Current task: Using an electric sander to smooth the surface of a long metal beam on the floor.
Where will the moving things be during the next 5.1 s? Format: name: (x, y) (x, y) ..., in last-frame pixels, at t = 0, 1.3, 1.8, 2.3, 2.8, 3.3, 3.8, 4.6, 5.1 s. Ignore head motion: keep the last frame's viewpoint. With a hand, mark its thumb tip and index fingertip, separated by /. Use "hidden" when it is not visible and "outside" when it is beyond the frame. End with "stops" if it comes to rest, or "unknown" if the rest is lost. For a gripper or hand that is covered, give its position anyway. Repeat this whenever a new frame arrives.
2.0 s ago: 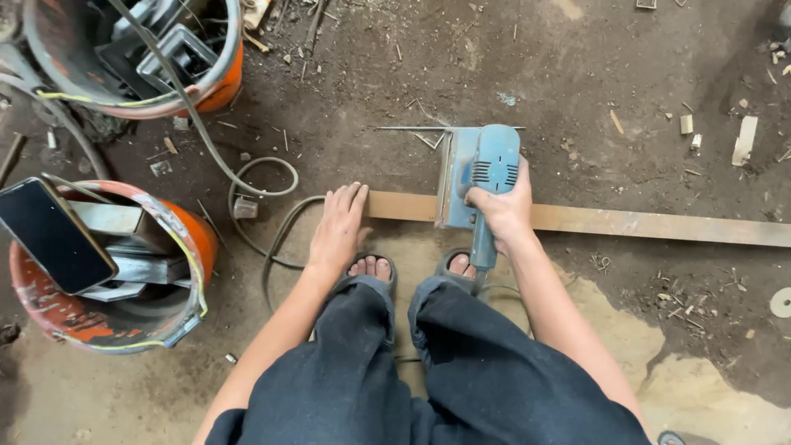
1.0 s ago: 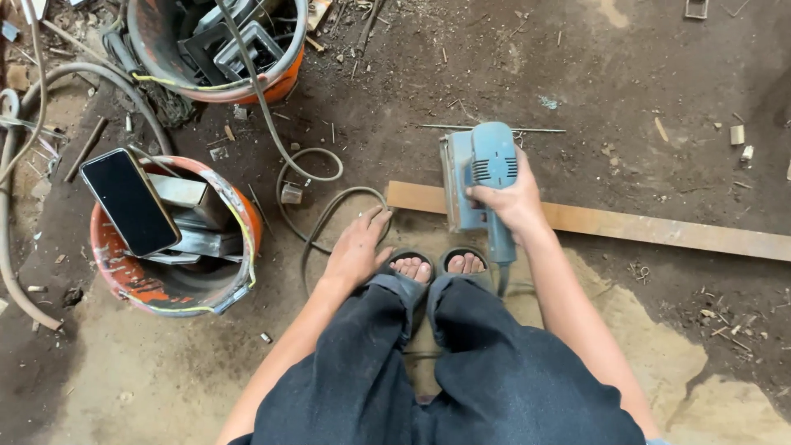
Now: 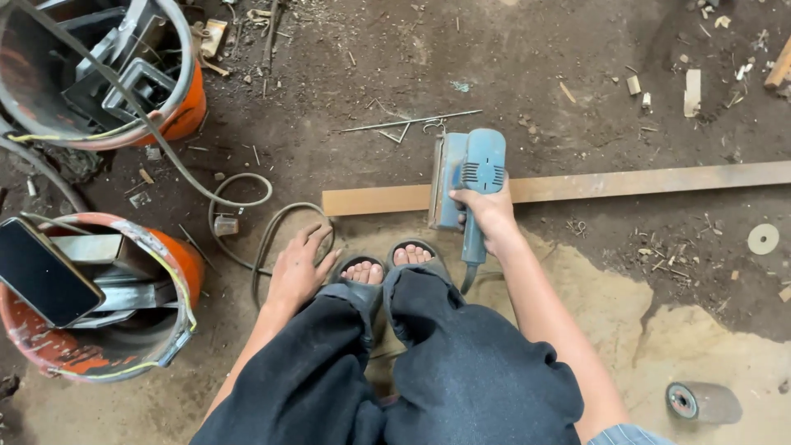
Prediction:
blue electric sander: (471, 178) (407, 153) (450, 155) (492, 157) (498, 165) (478, 173) (521, 194) (488, 155) (494, 156)
left hand: (337, 251)/(330, 230) (333, 246)/(334, 207) stops
right hand: (454, 192)/(481, 172) (400, 176)/(423, 141) (440, 175)/(459, 146) (481, 177)/(496, 156) (489, 186)/(503, 164) (473, 196)/(500, 159) (502, 232)/(505, 236) (477, 203)/(480, 208) (479, 212)/(483, 215)

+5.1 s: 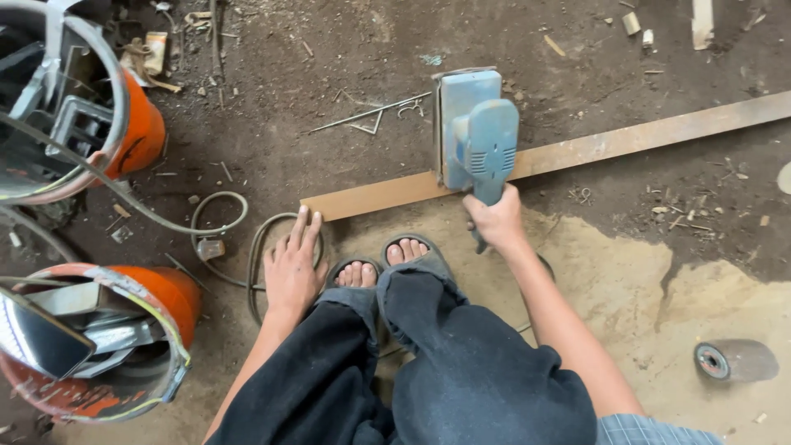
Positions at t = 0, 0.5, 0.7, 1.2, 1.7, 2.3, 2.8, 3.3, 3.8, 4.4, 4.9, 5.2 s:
blue electric sander: (478, 136) (467, 139) (462, 142) (458, 141) (451, 140) (447, 145) (457, 140) (455, 138) (449, 142) (446, 140) (436, 153) (410, 167)
left hand: (323, 263)/(317, 215) (323, 264)/(317, 216) (322, 264)/(317, 216) (322, 263)/(317, 215) (321, 265)/(317, 216) (318, 244)/(316, 216) (310, 253)/(316, 216) (306, 293)/(300, 294) (319, 328)/(319, 317) (313, 234)/(317, 206) (312, 246)/(313, 200) (305, 243)/(313, 201)
right hand: (469, 200)/(475, 202) (466, 208)/(471, 211) (469, 208)/(472, 212) (455, 207)/(457, 212) (458, 207)/(461, 217) (452, 212)/(455, 224) (453, 206)/(456, 219) (455, 205)/(458, 217) (450, 207)/(454, 221) (447, 206)/(449, 219) (442, 204)/(449, 214) (417, 213)/(422, 226)

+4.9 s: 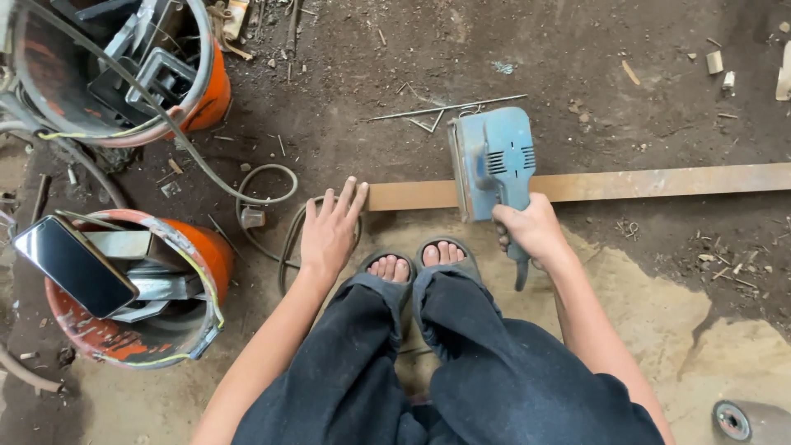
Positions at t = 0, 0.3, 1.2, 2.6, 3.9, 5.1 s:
blue electric sander: (497, 162) (467, 172) (472, 174) (515, 147) (515, 152) (490, 152)
right hand: (494, 213)/(498, 225) (466, 218)/(468, 232) (451, 217)/(460, 230) (490, 210)/(488, 224) (505, 212)/(507, 227) (486, 215)/(489, 231)

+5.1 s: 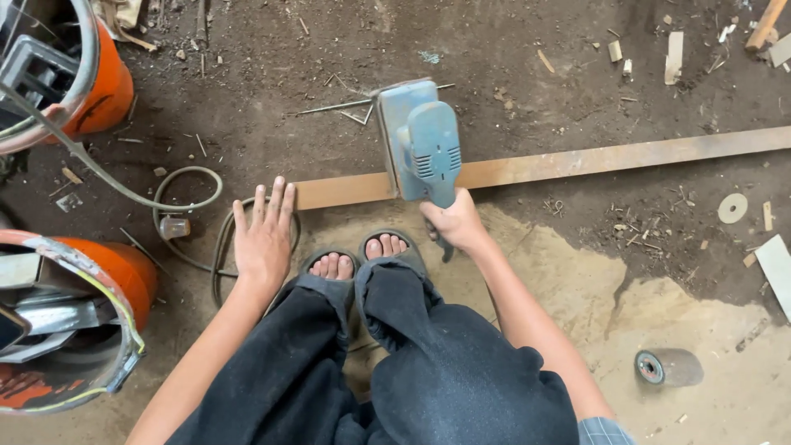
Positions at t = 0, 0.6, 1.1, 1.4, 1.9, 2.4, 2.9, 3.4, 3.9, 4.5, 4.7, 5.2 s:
blue electric sander: (421, 143) (416, 146) (415, 141) (416, 138) (403, 148) (404, 140) (402, 144) (415, 144) (411, 141) (425, 152) (427, 139) (435, 151)
right hand: (423, 206)/(428, 221) (418, 212)/(422, 229) (408, 208)/(412, 226) (404, 204)/(407, 223) (405, 211)/(410, 228) (394, 207)/(398, 222) (403, 210)/(410, 226) (409, 209)/(414, 227) (410, 205)/(415, 223) (417, 215)/(421, 232) (414, 207)/(416, 222) (421, 216)/(426, 231)

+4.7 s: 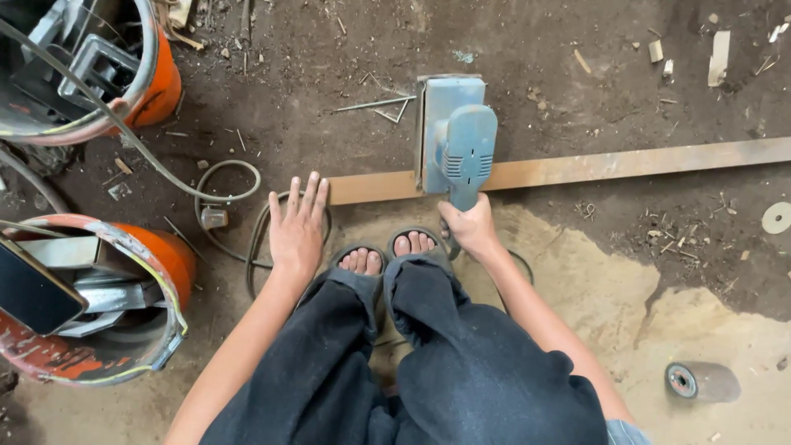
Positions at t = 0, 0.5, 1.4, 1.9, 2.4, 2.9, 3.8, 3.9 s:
blue electric sander: (459, 140) (466, 152) (467, 143) (460, 141) (473, 145) (476, 142) (463, 172) (459, 179)
right hand: (442, 207)/(444, 222) (449, 217)/(453, 232) (453, 205)/(454, 222) (449, 204)/(458, 214) (458, 210)/(460, 222) (462, 203)/(462, 217) (462, 222)/(463, 228) (451, 231)/(459, 228)

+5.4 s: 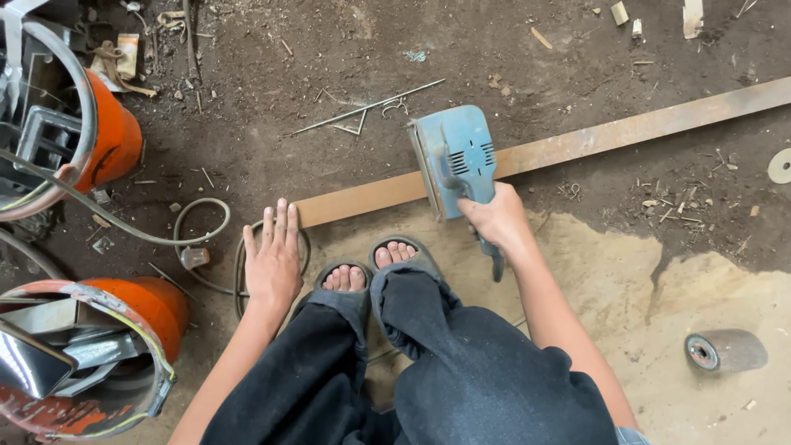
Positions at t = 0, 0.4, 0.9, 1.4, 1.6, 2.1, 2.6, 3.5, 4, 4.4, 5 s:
blue electric sander: (456, 161) (487, 153) (430, 150) (412, 143) (424, 142) (448, 157) (432, 153) (446, 139) (446, 150) (447, 151) (455, 148)
left hand: (289, 274)/(290, 211) (289, 274)/(289, 210) (311, 237)/(301, 197) (300, 237)/(295, 189) (282, 256)/(285, 229) (213, 198)/(204, 179) (201, 240)/(190, 206) (372, 229)/(324, 194) (383, 234)/(327, 193) (384, 237)/(329, 192) (384, 242)/(329, 193)
right hand: (463, 203)/(468, 207) (488, 196)/(492, 200) (440, 198)/(450, 204) (417, 189)/(431, 190) (429, 183)/(443, 184) (448, 199)/(452, 202) (433, 194)/(440, 193) (448, 199)/(451, 205) (438, 211)/(441, 219) (445, 210)/(446, 221) (449, 211)/(451, 220)

